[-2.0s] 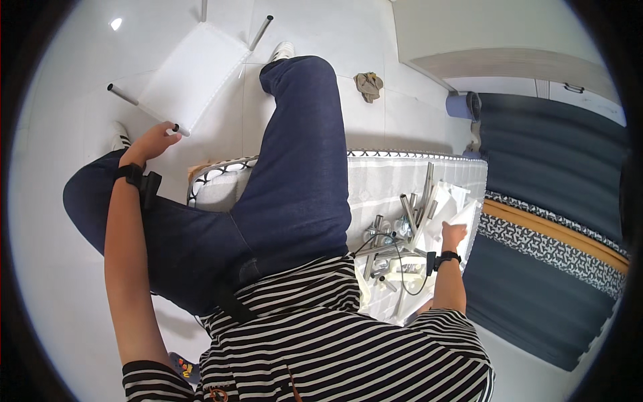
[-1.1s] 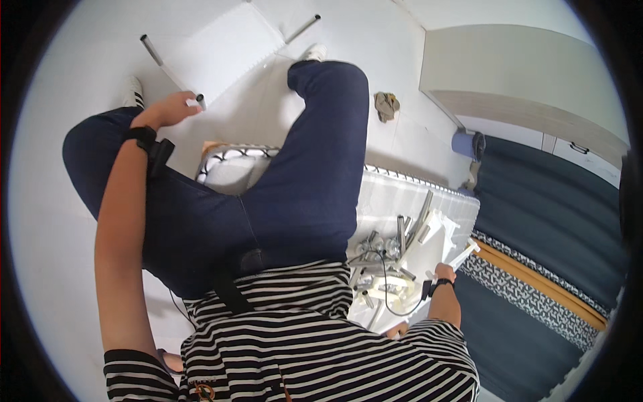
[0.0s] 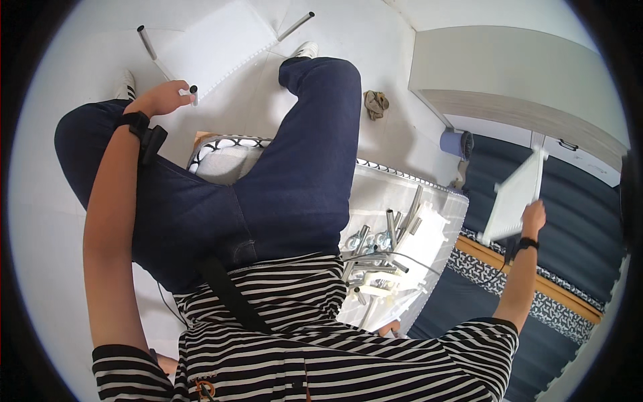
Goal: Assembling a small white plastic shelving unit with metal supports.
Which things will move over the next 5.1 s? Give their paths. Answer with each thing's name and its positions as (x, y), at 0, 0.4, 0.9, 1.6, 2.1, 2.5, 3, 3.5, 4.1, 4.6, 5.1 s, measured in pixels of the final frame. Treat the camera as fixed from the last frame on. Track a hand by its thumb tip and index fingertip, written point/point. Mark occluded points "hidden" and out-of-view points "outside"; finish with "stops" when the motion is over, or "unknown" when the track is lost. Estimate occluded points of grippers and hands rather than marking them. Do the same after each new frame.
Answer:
white plastic shelf panel: (514, 197) (492, 11) hidden hidden hidden hidden hidden outside outside outside outside
left hand: (193, 97)/(185, 90) (183, 98)/(175, 93) (179, 51)/(184, 52) outside outside outside (128, 5)/outside (144, 21)/(160, 18) (141, 30)/(156, 39) (158, 40)/(169, 50) (155, 39)/(165, 48)
right hand: (532, 202)/(534, 206) (541, 62)/(548, 74) outside outside (213, 8)/outside (205, 9)/outside outside outside (299, 6)/(292, 8) (292, 27)/(287, 30) (286, 23)/(284, 30)

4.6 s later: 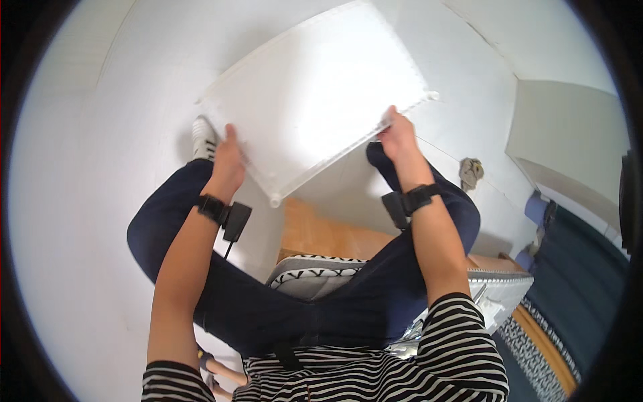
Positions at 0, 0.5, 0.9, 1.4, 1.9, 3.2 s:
white plastic shelf panel: (313, 98) (317, 95) (319, 95) (313, 102) (308, 101) (320, 142)
left hand: (231, 125)/(246, 129) (226, 123)/(242, 126) (225, 122)/(238, 125) (227, 122)/(241, 127) (245, 117)/(242, 126) (243, 164)/(241, 167)
right hand: (389, 107)/(384, 108) (382, 104)/(380, 108) (377, 104)/(378, 112) (378, 102)/(419, 96) (289, 204)/(286, 184) (357, 231)/(356, 219)

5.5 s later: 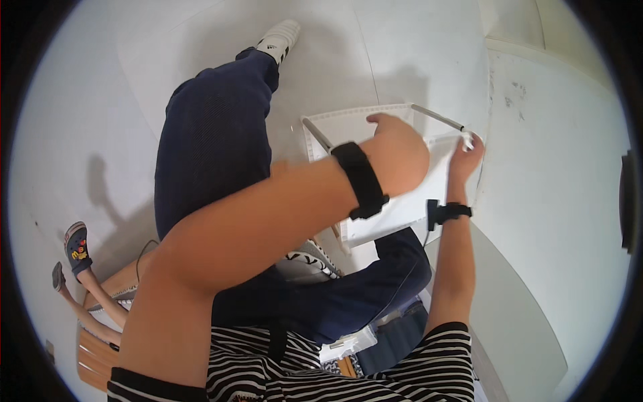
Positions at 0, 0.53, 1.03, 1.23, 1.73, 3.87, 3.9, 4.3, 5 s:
white plastic shelf panel: (407, 201) (406, 165) (408, 172) (405, 173) (402, 179) (396, 175) (396, 174) (402, 175) (396, 183)
left hand: (401, 165)/(399, 161) (398, 202)/(407, 179) (391, 210)/(396, 184) (394, 216)/(400, 190) (404, 215)/(406, 191) (384, 224)/(388, 205) (384, 222)/(388, 204) (386, 208)/(385, 201) (379, 182)/(378, 163)
right hand: (460, 140)/(474, 136) (475, 131)/(481, 136) (463, 113)/(469, 124) (458, 117)/(467, 124) (460, 118)/(465, 119) (469, 97)/(466, 106) (468, 97)/(467, 107) (437, 158)/(450, 156) (375, 232)/(353, 230)

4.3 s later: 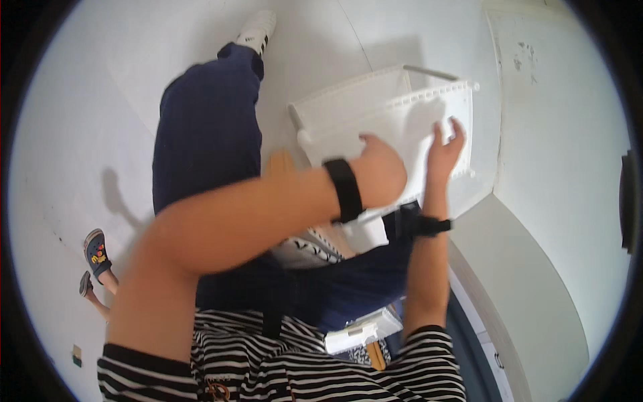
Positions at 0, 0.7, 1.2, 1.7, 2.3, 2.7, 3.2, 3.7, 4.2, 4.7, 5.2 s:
white shelf panel with four metal legs: (352, 98) hidden hidden hidden hidden hidden (483, 63) (463, 16) (410, 11) (418, 28) outside
white plastic shelf panel: (397, 146) (397, 156) (392, 143) (383, 129) (376, 125) (389, 130) (433, 117) (426, 133) (436, 169) (438, 168) (438, 145)
left hand: (377, 183)/(376, 176) (370, 156)/(367, 135) (373, 151)/(367, 135) (360, 170)/(360, 151) (344, 165)/(350, 147) (347, 166)/(356, 146) (401, 144)/(397, 137) (418, 128)/(404, 135) outside/(377, 15) (430, 32)/(437, 46) outside/(422, 13)
right hand: (438, 125)/(454, 122) (383, 211)/(361, 211) (355, 193)/(335, 195) (466, 164)/(464, 172) (459, 158)/(449, 157) (452, 164)/(445, 155) (504, 160)/(503, 142) (460, 152)/(484, 123) (455, 202)/(469, 163) (454, 188)/(458, 172) (446, 162)/(446, 160)

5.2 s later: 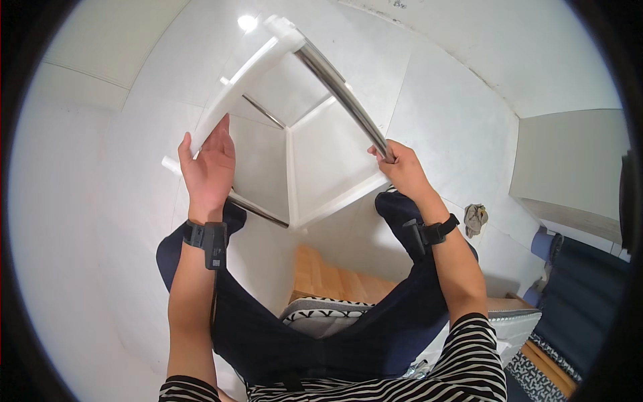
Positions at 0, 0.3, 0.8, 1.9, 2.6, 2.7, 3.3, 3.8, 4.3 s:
white shelf panel with four metal legs: (233, 98) (221, 95) (234, 112) (244, 133) (216, 160) (220, 151) (212, 137) stops
white plastic shelf panel: (334, 166) (326, 164) (320, 162) (317, 193) (319, 211) (323, 206) (303, 194) (297, 202) (296, 205)
shiny metal tube: hidden hidden hidden (450, 349) (499, 273) (455, 246) (382, 203) (379, 208) (378, 208)
left hand: (189, 132)/(219, 116) (295, 197)/(300, 159) (294, 191)/(293, 169) (296, 202)/(302, 178) (307, 204)/(312, 188) (305, 205)/(310, 188) (301, 211)/(297, 182) (315, 198)/(314, 176) (311, 191)/(311, 181)
right hand: (382, 161)/(380, 160) (353, 164)/(349, 156) (370, 205)/(378, 176) (448, 349)/(450, 345) (519, 259)/(517, 240) (466, 226)/(467, 202) (369, 206)/(377, 198) (367, 209)/(376, 205) (367, 209)/(377, 206)

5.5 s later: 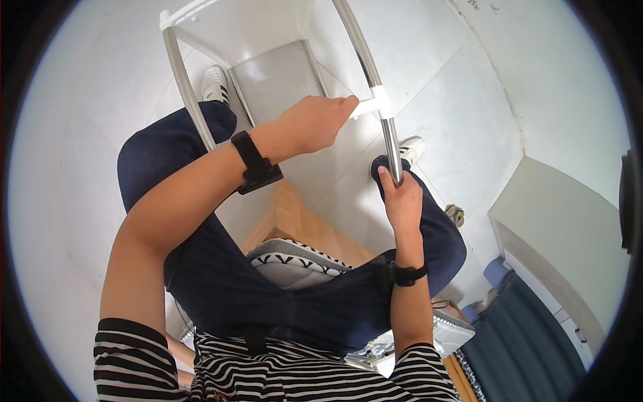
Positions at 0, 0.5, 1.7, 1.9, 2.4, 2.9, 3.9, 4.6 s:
white shelf panel with four metal legs: (241, 25) (244, 28) (246, 35) (244, 36) (242, 23) (248, 17) (269, 42) (268, 46)
white plastic shelf panel: (311, 126) (314, 127) (315, 128) (313, 127) (312, 126) (312, 128) (327, 131) (349, 126)
shiny metal tube: (396, 173) (401, 174) (408, 173) (406, 172) (405, 176) (401, 173) (427, 160) (454, 140)
left hand: (341, 123)/(345, 111) (339, 122)/(346, 113) (338, 124)/(348, 111) (337, 124)/(347, 112) (337, 122)/(346, 111) (337, 124)/(346, 111) (255, 160)/(262, 129) (273, 159)/(283, 135)
right hand: (386, 170)/(397, 189) (387, 173)/(400, 190) (396, 169)/(407, 185) (390, 173)/(401, 187) (394, 171)/(405, 192) (388, 178)/(397, 191) (410, 353)/(408, 354) (407, 334)/(416, 331)

